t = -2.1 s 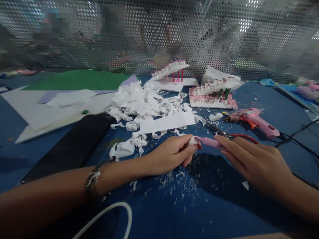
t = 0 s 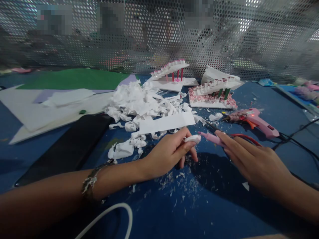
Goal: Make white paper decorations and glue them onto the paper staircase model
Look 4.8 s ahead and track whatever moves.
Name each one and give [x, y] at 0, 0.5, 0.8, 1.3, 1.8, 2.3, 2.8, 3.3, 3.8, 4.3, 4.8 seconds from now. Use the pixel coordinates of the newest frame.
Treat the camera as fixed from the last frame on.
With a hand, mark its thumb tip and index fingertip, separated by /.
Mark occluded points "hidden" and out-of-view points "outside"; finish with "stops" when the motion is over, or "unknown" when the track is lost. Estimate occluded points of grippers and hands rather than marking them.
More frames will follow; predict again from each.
pink marker pen: [214, 139] [216, 142] [214, 141] [214, 137] [212, 141] [211, 144] [213, 139] [211, 144] [213, 141] [213, 141] [211, 145]
left hand: [198, 141]/[193, 147] [196, 138]/[192, 144] [195, 137]/[192, 144] [196, 136]/[190, 142] [196, 140]/[191, 148] [193, 143]/[190, 151] [194, 143]/[188, 153] [190, 144]/[188, 152] [191, 143]/[189, 151] [194, 142]/[190, 155] [195, 142]/[188, 159]
right hand: [227, 152]/[216, 134] [230, 154]/[218, 137] [229, 152]/[218, 135] [229, 149]/[219, 132] [227, 152]/[216, 135] [227, 152]/[217, 136] [231, 151]/[217, 135] [232, 153]/[217, 138] stops

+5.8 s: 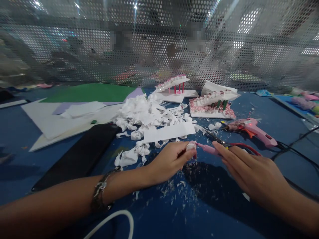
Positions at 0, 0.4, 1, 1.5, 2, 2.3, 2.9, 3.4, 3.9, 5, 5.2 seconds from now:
pink marker pen: [211, 149] [211, 149] [218, 143] [210, 154] [209, 153] [212, 148] [210, 152] [212, 155] [213, 151] [212, 153] [214, 146]
left hand: [196, 149]/[194, 160] [190, 144]/[190, 157] [196, 147]/[187, 156] [194, 152]/[182, 156] [192, 152]/[181, 157] [192, 152]/[181, 157] [194, 149]/[183, 155] [195, 153]/[185, 157] [196, 151]/[187, 157] [195, 153]/[190, 155] [190, 153]/[188, 154]
right hand: [227, 160]/[214, 145] [227, 160]/[214, 144] [228, 154]/[219, 138] [230, 160]/[215, 145] [231, 165]/[216, 150] [235, 164]/[217, 150] [233, 165]/[219, 151] [237, 167]/[221, 153] [239, 163]/[221, 149] [239, 162]/[219, 147] [242, 159]/[219, 145]

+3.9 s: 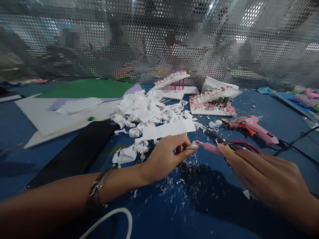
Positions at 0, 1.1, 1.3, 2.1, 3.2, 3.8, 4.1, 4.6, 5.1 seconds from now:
small rolled white paper flower: [194, 145] [195, 145] [194, 147] [197, 145] [193, 134] [196, 136] [199, 141] [200, 143] [204, 152]
red and yellow handled scissors: [221, 141] [221, 141] [221, 141] [221, 141] [228, 143] [227, 168] [225, 167] [226, 171] [225, 171]
left hand: [195, 149]/[186, 154] [194, 151]/[190, 152] [190, 151]/[187, 152] [195, 146]/[193, 151] [192, 138]/[191, 146] [195, 139]/[195, 149] [199, 145]/[199, 154] [200, 149]/[196, 159] [201, 157]/[200, 166]
right hand: [240, 161]/[222, 147] [240, 160]/[220, 145] [243, 158]/[220, 143] [228, 154]/[217, 141] [230, 150]/[230, 147] [215, 180]/[226, 165] [214, 185]/[224, 162] [215, 184]/[230, 174] [214, 190]/[225, 165]

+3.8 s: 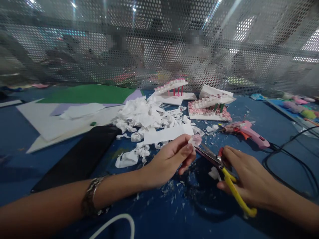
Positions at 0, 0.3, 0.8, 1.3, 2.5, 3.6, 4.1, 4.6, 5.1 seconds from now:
small rolled white paper flower: [195, 140] [198, 145] [199, 146] [202, 154] hidden hidden hidden hidden hidden
red and yellow handled scissors: [223, 169] [221, 168] [222, 172] [222, 172] [221, 175] [205, 173] stops
pink hot glue gun: [246, 130] [246, 130] [246, 130] [246, 130] [246, 130] [246, 130] [244, 128] [242, 129] [241, 126]
left hand: [194, 142]/[195, 151] [198, 148]/[198, 156] [199, 152]/[195, 161] [199, 159]/[199, 167] [201, 162]/[197, 172] [186, 112]/[187, 110] [187, 112]/[186, 110] [182, 130]/[178, 130] [182, 133]/[182, 133]
right hand: [213, 181]/[222, 167] [212, 186]/[221, 164] [212, 185]/[226, 175] [212, 191]/[221, 167] [212, 181]/[226, 178] [214, 182]/[212, 175] [251, 138]/[250, 139] [247, 132]/[250, 135] [251, 129]/[250, 129]

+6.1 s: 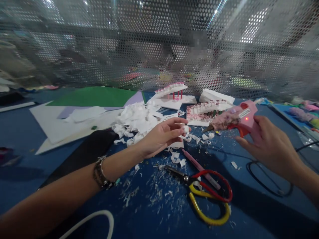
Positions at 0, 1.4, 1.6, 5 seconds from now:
pink hot glue gun: [240, 118] [233, 116] [233, 116] [262, 143]
left hand: [185, 131]/[187, 124] [189, 135]/[189, 128] [189, 134]/[189, 128] [205, 119]/[204, 119]
right hand: [234, 138]/[247, 119] [234, 134]/[240, 119] [234, 133]/[240, 119] unknown

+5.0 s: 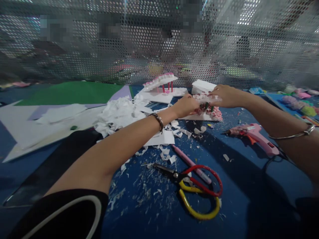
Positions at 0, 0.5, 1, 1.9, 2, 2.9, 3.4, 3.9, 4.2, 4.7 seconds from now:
pink marker pen: [192, 164] [192, 164] [192, 164] [192, 164] [192, 164] [192, 164] [186, 166] [178, 172] stops
red and yellow handled scissors: [187, 181] [187, 181] [187, 181] [187, 181] [187, 181] [193, 184] [206, 183] [212, 186] stops
flat white paper strip: [160, 139] [160, 139] [160, 139] [153, 137] [155, 137] hidden hidden [179, 188] [177, 200] [184, 194]
left hand: [197, 112]/[197, 112] [198, 111]/[197, 111] [183, 107]/[180, 105] [156, 142]/[163, 126] [155, 145]/[162, 127] [146, 185]/[171, 180] [169, 197]/[195, 193] [153, 209]/[165, 198] [150, 212]/[153, 208] [146, 231]/[142, 227]

